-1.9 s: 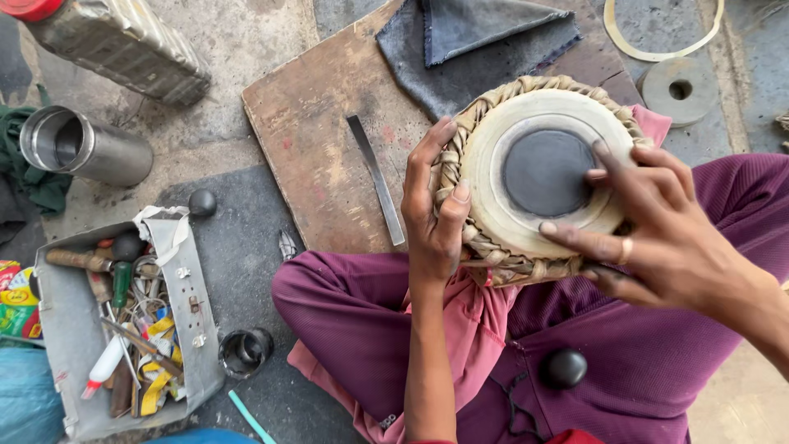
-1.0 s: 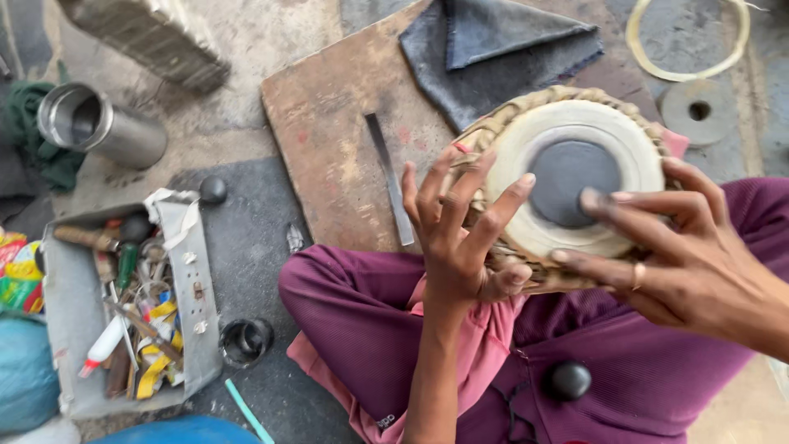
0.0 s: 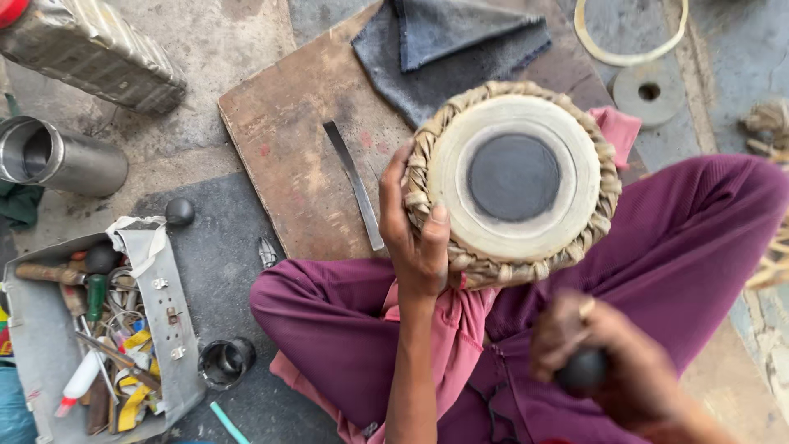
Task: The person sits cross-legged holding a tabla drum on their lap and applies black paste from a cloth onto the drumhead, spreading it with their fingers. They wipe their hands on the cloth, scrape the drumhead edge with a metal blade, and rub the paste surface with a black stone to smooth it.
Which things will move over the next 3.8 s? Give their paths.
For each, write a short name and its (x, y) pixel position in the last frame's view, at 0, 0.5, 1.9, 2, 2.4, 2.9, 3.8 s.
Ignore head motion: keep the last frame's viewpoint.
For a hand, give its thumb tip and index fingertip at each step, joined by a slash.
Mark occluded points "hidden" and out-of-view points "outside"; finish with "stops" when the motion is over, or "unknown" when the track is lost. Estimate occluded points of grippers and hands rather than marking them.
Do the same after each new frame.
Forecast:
tabla drum: (512, 183) (507, 176) (536, 148) (541, 134) (576, 123) (572, 136) (512, 187)
smooth black polishing stone: (582, 369) (609, 259) (580, 135) (579, 128) (660, 72) (663, 91) hidden
left hand: (438, 210)/(407, 149) (604, 315)/(559, 256) (523, 208)/(523, 152) (535, 184)/(532, 136) (576, 169)/(572, 112) (562, 178)/(566, 125) (444, 264)/(449, 212)
right hand: (571, 339)/(567, 334) (643, 212)/(632, 205) (593, 24)/(578, 33) outside/(604, 20) outside/(650, 30) (676, 14)/(659, 61) (561, 326)/(571, 351)

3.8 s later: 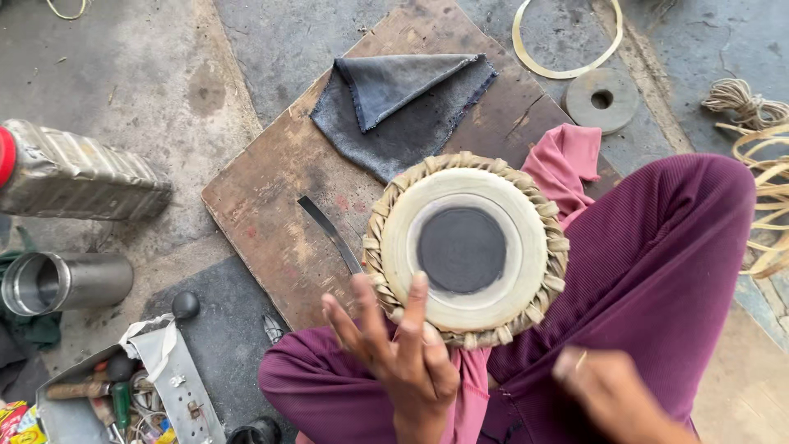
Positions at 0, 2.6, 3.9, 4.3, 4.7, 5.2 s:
right hand: (570, 347)/(586, 370) (409, 122)/(401, 88) (413, 97)/(407, 85) (413, 66)/(407, 56) (406, 73)/(398, 64) (421, 96)/(412, 83)

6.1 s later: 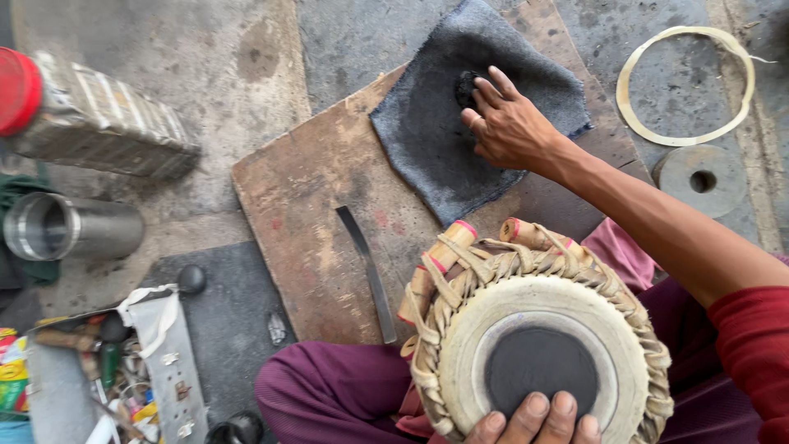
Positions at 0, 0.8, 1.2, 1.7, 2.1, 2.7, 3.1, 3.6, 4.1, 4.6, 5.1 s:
tabla drum: (538, 342) (543, 376) (543, 370) (549, 360) (543, 363) (550, 366) (546, 366) stops
left hand: (588, 402)/(587, 410) (419, 311)/(426, 281) (454, 289)/(471, 227) (470, 304)/(458, 255) (492, 303)/(495, 256) (488, 301)/(496, 263) (489, 296)/(499, 253) (483, 297)/(499, 253) stops
right hand: (484, 145)/(478, 109) (624, 115)/(618, 97) outside/(732, 417) (657, 357)/(658, 322) (587, 400)/(576, 396) outside/(589, 442) outside/(597, 421) (640, 421)/(636, 405) outside/(613, 421) (643, 403)/(615, 353) (653, 433)/(616, 392)

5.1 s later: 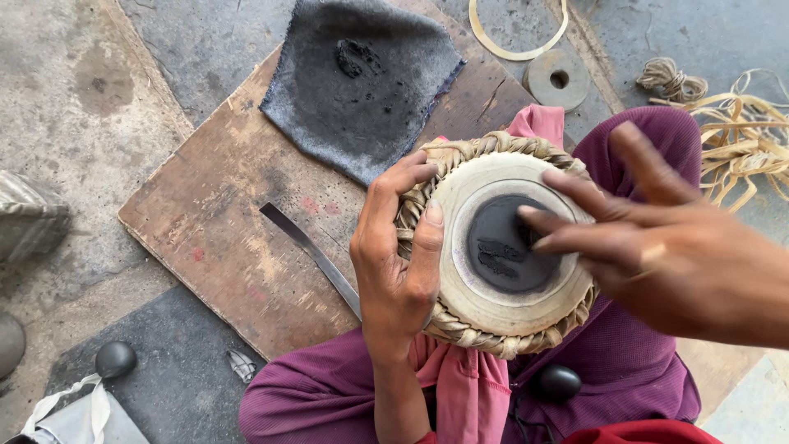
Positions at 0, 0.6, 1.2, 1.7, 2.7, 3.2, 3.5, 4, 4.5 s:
left hand: (430, 210)/(428, 168) (437, 210)/(431, 175) (452, 223)/(437, 182) (476, 227)/(449, 170) (464, 223)/(442, 175) (465, 226)/(444, 180) (464, 228)/(444, 179) (465, 223)/(446, 177) (464, 226)/(444, 187)
right hand: (601, 273)/(564, 249) (580, 334)/(545, 266) (598, 314)/(545, 268) (585, 305)/(538, 269) (604, 302)/(552, 261) (589, 287)/(548, 249) (599, 259)/(553, 222) (573, 259)/(536, 231) (574, 253)/(531, 228)

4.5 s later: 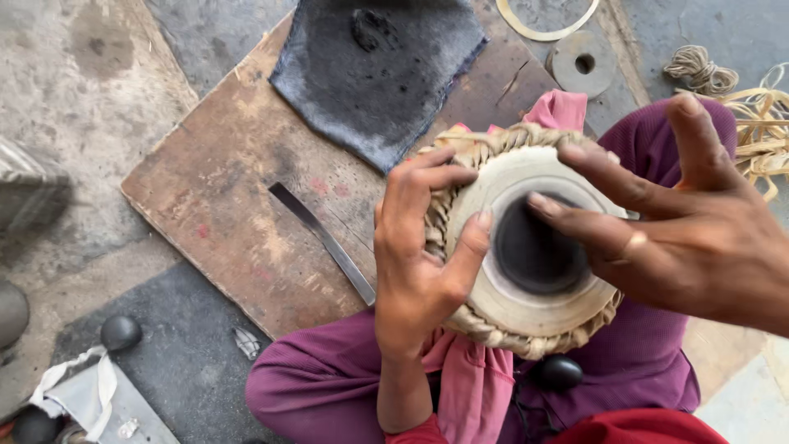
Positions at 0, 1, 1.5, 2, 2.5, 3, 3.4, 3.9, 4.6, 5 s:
tabla drum: (528, 241) (532, 239) (532, 242) (532, 241) (536, 228) (548, 242) (550, 243) (554, 242) stops
left hand: (484, 219)/(467, 177) (486, 225)/(465, 186) (482, 235)/(462, 200) (485, 242)/(466, 202) (462, 278)/(442, 264) (500, 214)/(477, 157) (477, 201)/(477, 171) (472, 204)/(474, 176) (470, 208)/(475, 182) (468, 213)/(476, 186)
right hand: (590, 249)/(551, 222) (585, 322)/(549, 278) (598, 313)/(572, 290) (609, 278)/(595, 239) (672, 180)/(669, 130) (608, 299)/(593, 259) (603, 264)/(573, 228) (587, 299)/(554, 279) (581, 316)/(558, 297) (617, 293)/(616, 250)

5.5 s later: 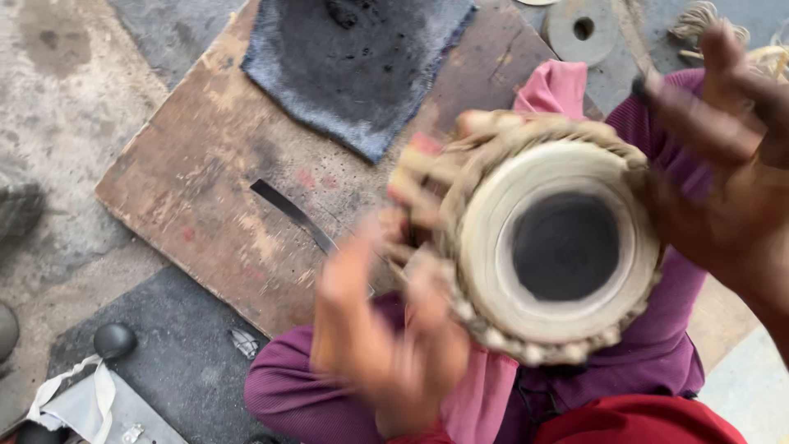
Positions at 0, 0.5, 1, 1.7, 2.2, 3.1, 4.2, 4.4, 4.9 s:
left hand: (426, 258)/(384, 211) (488, 228)/(464, 155) (490, 218)/(464, 149) (493, 204)/(467, 130) (490, 214)/(471, 142) (489, 210)/(471, 138) (490, 223)/(472, 149) stops
right hand: (628, 185)/(655, 117) (619, 279)/(610, 248) (594, 295)/(562, 279) (583, 326)/(554, 301) (594, 283)/(579, 250) (604, 311)/(586, 291) (625, 267)/(598, 239) (616, 307)/(593, 275) (603, 264)/(589, 231)

